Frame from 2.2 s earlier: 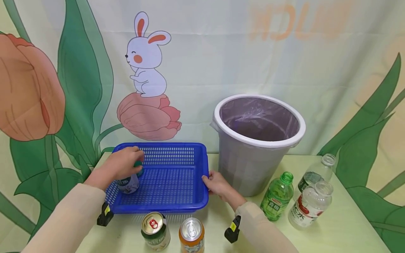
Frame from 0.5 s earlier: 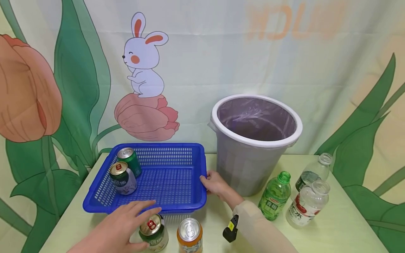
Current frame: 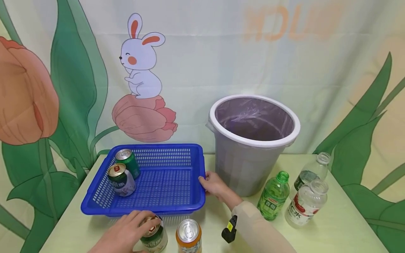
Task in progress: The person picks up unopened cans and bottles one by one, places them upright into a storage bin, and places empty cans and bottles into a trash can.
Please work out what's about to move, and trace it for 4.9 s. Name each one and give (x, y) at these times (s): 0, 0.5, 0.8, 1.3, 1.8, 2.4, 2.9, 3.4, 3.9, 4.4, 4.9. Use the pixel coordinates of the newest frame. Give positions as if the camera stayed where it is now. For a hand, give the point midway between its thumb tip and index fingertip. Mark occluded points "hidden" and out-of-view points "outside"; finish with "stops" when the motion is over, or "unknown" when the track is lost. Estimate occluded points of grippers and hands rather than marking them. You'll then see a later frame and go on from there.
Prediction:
dark green and white can with gold top: (153, 235) (154, 234) (154, 235) (152, 237) (153, 237) (153, 236) (152, 235) (150, 235) (140, 228) (128, 219) (121, 204)
left hand: (161, 225) (164, 223) (160, 224) (160, 228) (161, 228) (162, 229) (162, 231) (158, 228) (146, 222) (136, 211) (129, 196)

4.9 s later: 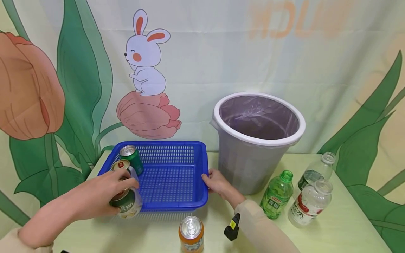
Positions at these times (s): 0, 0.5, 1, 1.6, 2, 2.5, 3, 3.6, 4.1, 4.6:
dark green and white can with gold top: (125, 200) (122, 188) (119, 185) (117, 186) (117, 189) (116, 190) (118, 192) (121, 191) stops
left hand: (133, 192) (131, 181) (128, 177) (127, 177) (126, 181) (125, 182) (127, 184) (129, 184) stops

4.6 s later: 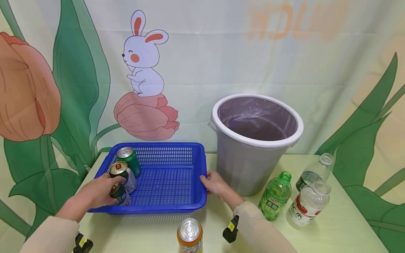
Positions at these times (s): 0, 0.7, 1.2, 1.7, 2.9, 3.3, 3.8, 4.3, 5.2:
dark green and white can with gold top: (119, 193) (118, 194) (110, 196) stops
left hand: (127, 185) (126, 175) (132, 174) (144, 179) (180, 211) (192, 223) (200, 231) (197, 231) (195, 231)

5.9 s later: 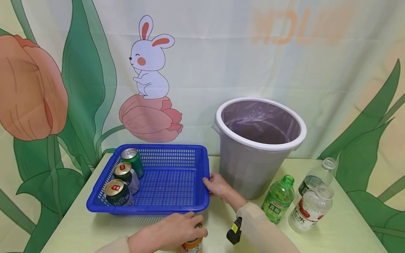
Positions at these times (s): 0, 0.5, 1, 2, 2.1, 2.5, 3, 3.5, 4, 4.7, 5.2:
orange Fanta can: (192, 238) (184, 235) (180, 231) (170, 211) (168, 209) (164, 200) (158, 189) (156, 184) (154, 177) (150, 172) (149, 172)
left hand: (194, 233) (188, 232) (185, 227) (173, 205) (173, 203) (170, 194) (163, 182) (161, 177) (160, 169) (157, 163) (157, 163)

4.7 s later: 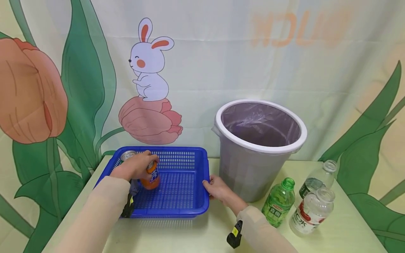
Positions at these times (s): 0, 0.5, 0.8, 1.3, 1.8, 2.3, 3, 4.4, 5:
orange Fanta can: (149, 174) (149, 173) (150, 174) (150, 174) (150, 171) (150, 170) (152, 168) stops
left hand: (157, 165) (156, 165) (157, 166) (157, 164) (156, 162) (157, 159) (157, 158) (168, 154) (184, 150)

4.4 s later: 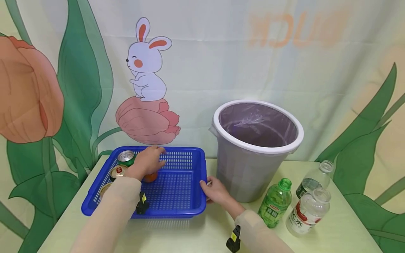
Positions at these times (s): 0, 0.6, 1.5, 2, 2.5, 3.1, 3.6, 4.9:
left hand: (166, 154) (182, 150) (197, 130) (206, 121) (213, 122) stops
right hand: (197, 177) (200, 178) (208, 187) (221, 180) (237, 179) (258, 173) (269, 172) (268, 180)

